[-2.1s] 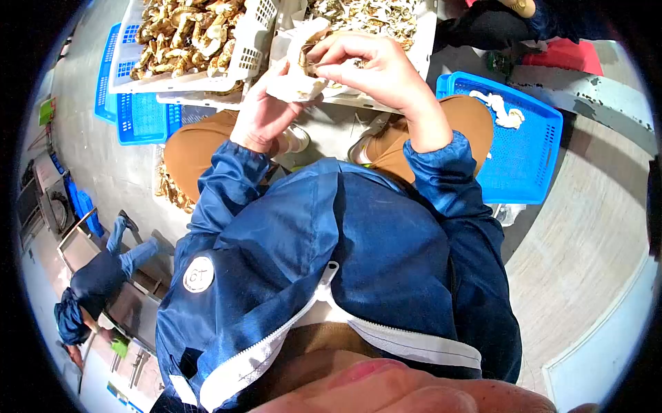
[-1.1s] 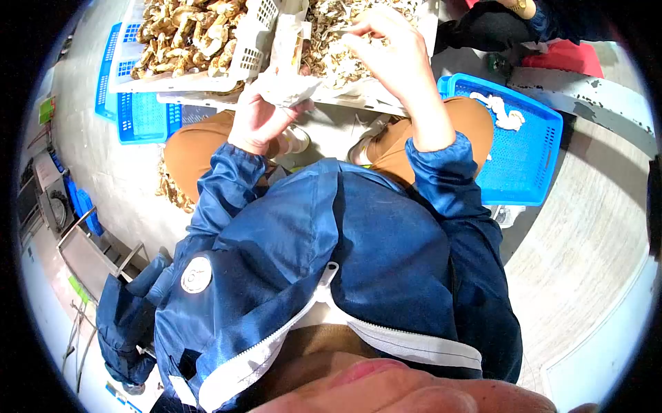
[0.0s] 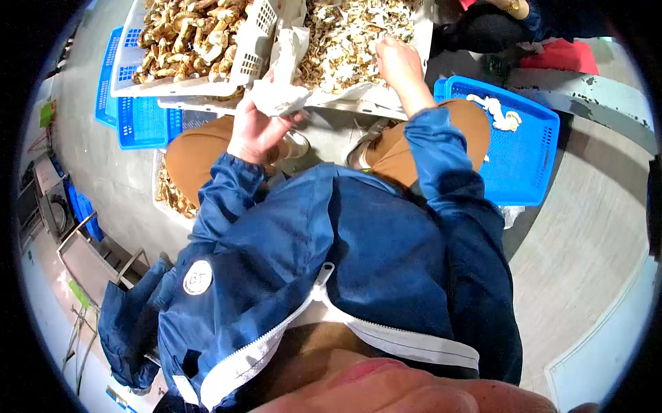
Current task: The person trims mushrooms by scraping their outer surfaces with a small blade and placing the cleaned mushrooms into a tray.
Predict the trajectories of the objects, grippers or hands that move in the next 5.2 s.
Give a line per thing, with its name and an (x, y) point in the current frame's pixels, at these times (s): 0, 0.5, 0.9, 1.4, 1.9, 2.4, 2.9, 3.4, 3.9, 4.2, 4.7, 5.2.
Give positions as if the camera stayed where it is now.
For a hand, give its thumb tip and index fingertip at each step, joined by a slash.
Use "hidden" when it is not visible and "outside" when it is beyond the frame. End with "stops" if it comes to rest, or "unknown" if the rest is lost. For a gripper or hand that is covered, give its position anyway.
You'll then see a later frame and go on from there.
peeled white mushroom: (282, 81) (345, 119) (525, 148) (509, 132) (494, 117) stops
small metal blade: hidden hidden hidden hidden hidden hidden hidden hidden hidden hidden (335, 26) (333, 8)
left hand: (259, 87)/(282, 68) (367, 115)/(373, 71) (377, 101)/(379, 116) (318, 145)/(322, 136) (339, 129)/(340, 127) (330, 132)/(330, 136) (312, 63)/(306, 45) (244, 148)/(242, 142) (154, 160)/(152, 155) (162, 50)/(157, 44) (185, 30)/(177, 29) (183, 9)/(178, 10)
right hand: (364, 52)/(370, 50) (392, 121)/(389, 113) (539, 155)/(538, 149) (503, 137)/(503, 140) (417, 91)/(419, 91) (407, 20)/(402, 10) (398, 55)/(395, 47) (457, 82)/(462, 84) (366, 56)/(375, 52) (340, 43)/(351, 42) (334, 32)/(344, 31) (333, 13)/(339, 15)

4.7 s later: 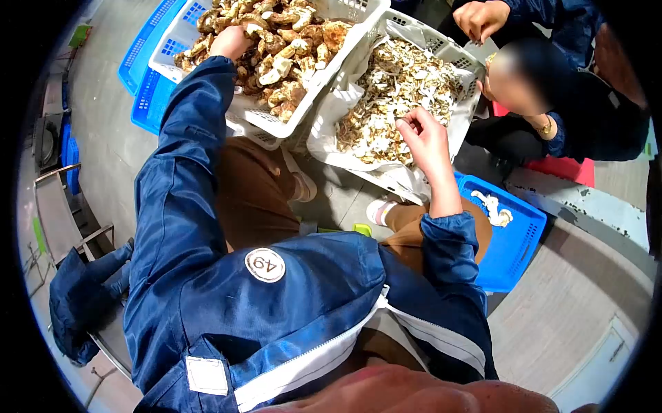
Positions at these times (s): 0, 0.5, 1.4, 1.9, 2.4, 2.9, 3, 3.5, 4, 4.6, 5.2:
large brown-stemmed mushroom: hidden (274, 13) (384, 99) (384, 105) (383, 106) (378, 104) (379, 105) (386, 108) (385, 108) (384, 115) (386, 109)
small metal blade: (402, 118) (419, 111) (412, 111) (415, 111) (418, 112) (421, 112) (416, 114) hidden hidden (423, 117) (414, 123)
left hand: (250, 40)/(241, 34) (281, 30)/(270, 24) (394, 123)/(371, 106) (397, 124)/(380, 104) (387, 117)/(379, 108) (374, 105)/(379, 100) (379, 113)/(372, 103) (387, 124)/(372, 108) (385, 125)/(371, 110) (377, 124)/(373, 104) (379, 126)/(372, 108)
right hand: (400, 124)/(407, 125) (418, 117)/(420, 119) (414, 115)/(418, 115) (417, 117)/(420, 114) (426, 115)/(426, 117) (430, 118)/(436, 118) (423, 120)/(431, 120) (421, 118)/(423, 118) (416, 118)/(420, 118) (434, 117)/(433, 120) (421, 126)/(426, 127)

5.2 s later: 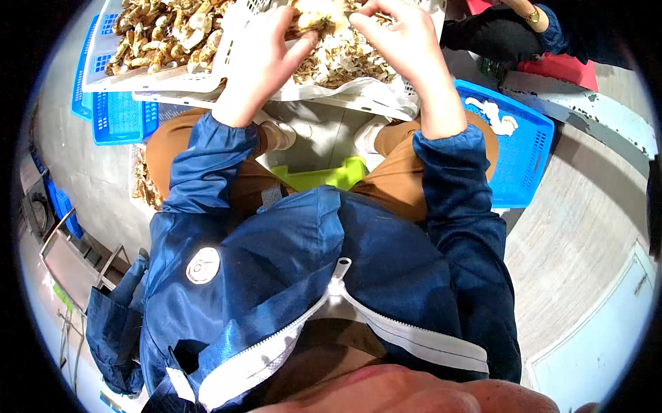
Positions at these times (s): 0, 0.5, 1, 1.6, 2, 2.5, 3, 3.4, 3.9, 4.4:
large brown-stemmed mushroom: (317, 14) (318, 23) (317, 29) (323, 30) (324, 33) (327, 44) (328, 42) (325, 41) (331, 45) (326, 55)
small metal blade: (352, 14) (362, 10) (370, 6) hidden hidden hidden (385, 25) (360, 24) (366, 37) (353, 33)
left hand: (314, 35)/(298, 20) (315, 45)/(300, 30) (312, 45)/(301, 19) (310, 55)/(305, 32) (314, 52)/(311, 23) (309, 62)/(318, 34) (310, 61)/(325, 34) (307, 62)/(317, 35) (310, 62)/(323, 37) (306, 68)/(320, 48)
right hand: (362, 15)/(370, 15) (351, 16)/(360, 16) (379, 12)/(387, 14) (349, 19)/(361, 20) (401, 12)/(406, 14) (356, 27)/(362, 28) (384, 24)/(392, 26) (366, 23)/(373, 24) (372, 35)/(375, 34) (363, 35)/(371, 34)

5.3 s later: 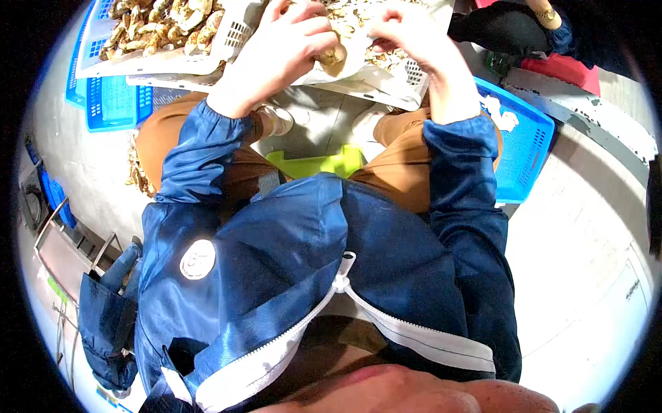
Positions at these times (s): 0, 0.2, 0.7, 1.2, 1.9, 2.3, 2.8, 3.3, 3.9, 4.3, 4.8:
large brown-stemmed mushroom: (337, 50) (336, 34) (349, 36) (341, 8) (317, 11) (310, 7) (315, 5) (337, 14) (293, 1) (336, 19) (310, 14)
small metal blade: hidden hidden hidden hidden hidden hidden hidden (355, 1) (352, 4) (350, 6) outside
left hand: (322, 52)/(331, 47) (321, 40)/(336, 26) (329, 29)/(349, 17) (345, 20)/outside (331, 18)/outside (319, 11)/outside (310, 12)/outside (311, 29)/outside (304, 13)/outside (312, 31)/(338, 4) (317, 31)/outside
right hand: (372, 31)/(370, 31) (384, 25)/(394, 25) (370, 3)/outside outside (359, 11)/(358, 9) (380, 5)/(382, 10) (351, 1)/(359, 1) (361, 4)/(361, 2) outside (359, 7)/(364, 3) outside/(384, 3)

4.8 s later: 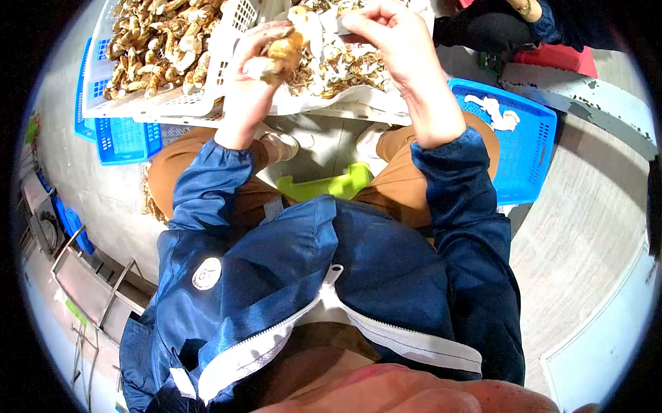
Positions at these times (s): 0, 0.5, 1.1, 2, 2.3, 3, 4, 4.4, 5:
large brown-stemmed mushroom: (283, 52) (270, 44) (282, 51) (267, 42) (267, 41) (269, 36) (272, 45) stops
small metal blade: (343, 25) (317, 31) (326, 27) (319, 37) hidden hidden (333, 14) (311, 41) (315, 41)
left hand: (294, 66)/(287, 31) (284, 53)/(270, 26) (297, 60)/(279, 34) (278, 49)/(277, 29) (279, 49)/(279, 30) (268, 50)/(273, 34) (248, 59)/(257, 46) (237, 53)/(269, 38) (247, 52)/(276, 40)
right hand: (348, 22)/(351, 28) (325, 29)/(330, 30) (335, 27)/(339, 26) (330, 39)/(333, 34) (321, 38)/(326, 30) (321, 43)/(325, 35) (342, 17)/(345, 17) (323, 42)/(329, 38) (325, 42)/(327, 41)

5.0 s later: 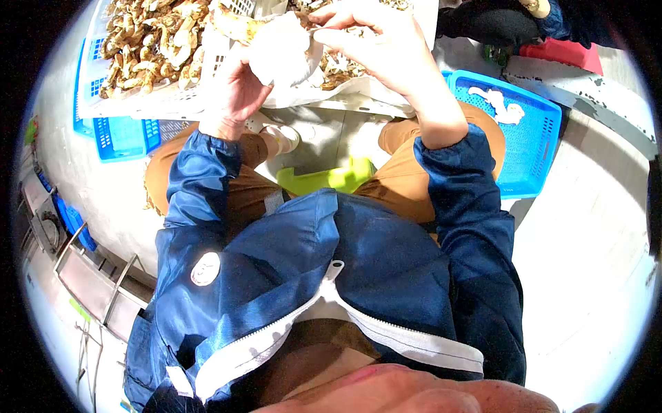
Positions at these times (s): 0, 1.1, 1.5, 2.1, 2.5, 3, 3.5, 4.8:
large brown-stemmed mushroom: (267, 39) (304, 60) (299, 60) (279, 66) (262, 47) (272, 52) (275, 38) (297, 79)
small metal blade: (312, 32) (315, 26) (320, 21) (341, 13) (320, 16) (320, 25) (343, 8) hidden
left hand: (243, 45)/(273, 32) (289, 64)/(303, 40) (283, 64)/(299, 39) (294, 64)/(277, 37) (273, 55)/(263, 24) (285, 58)/(277, 29) (262, 45)/(267, 26) (284, 51)/(302, 49)
right hand: (324, 34)/(326, 32) (326, 27)/(328, 22) (326, 23)/(329, 23) (348, 14)/(350, 21) (332, 15)/(337, 16) (329, 22)/(333, 27) (354, 10)/(359, 15) (304, 65)/(305, 57)

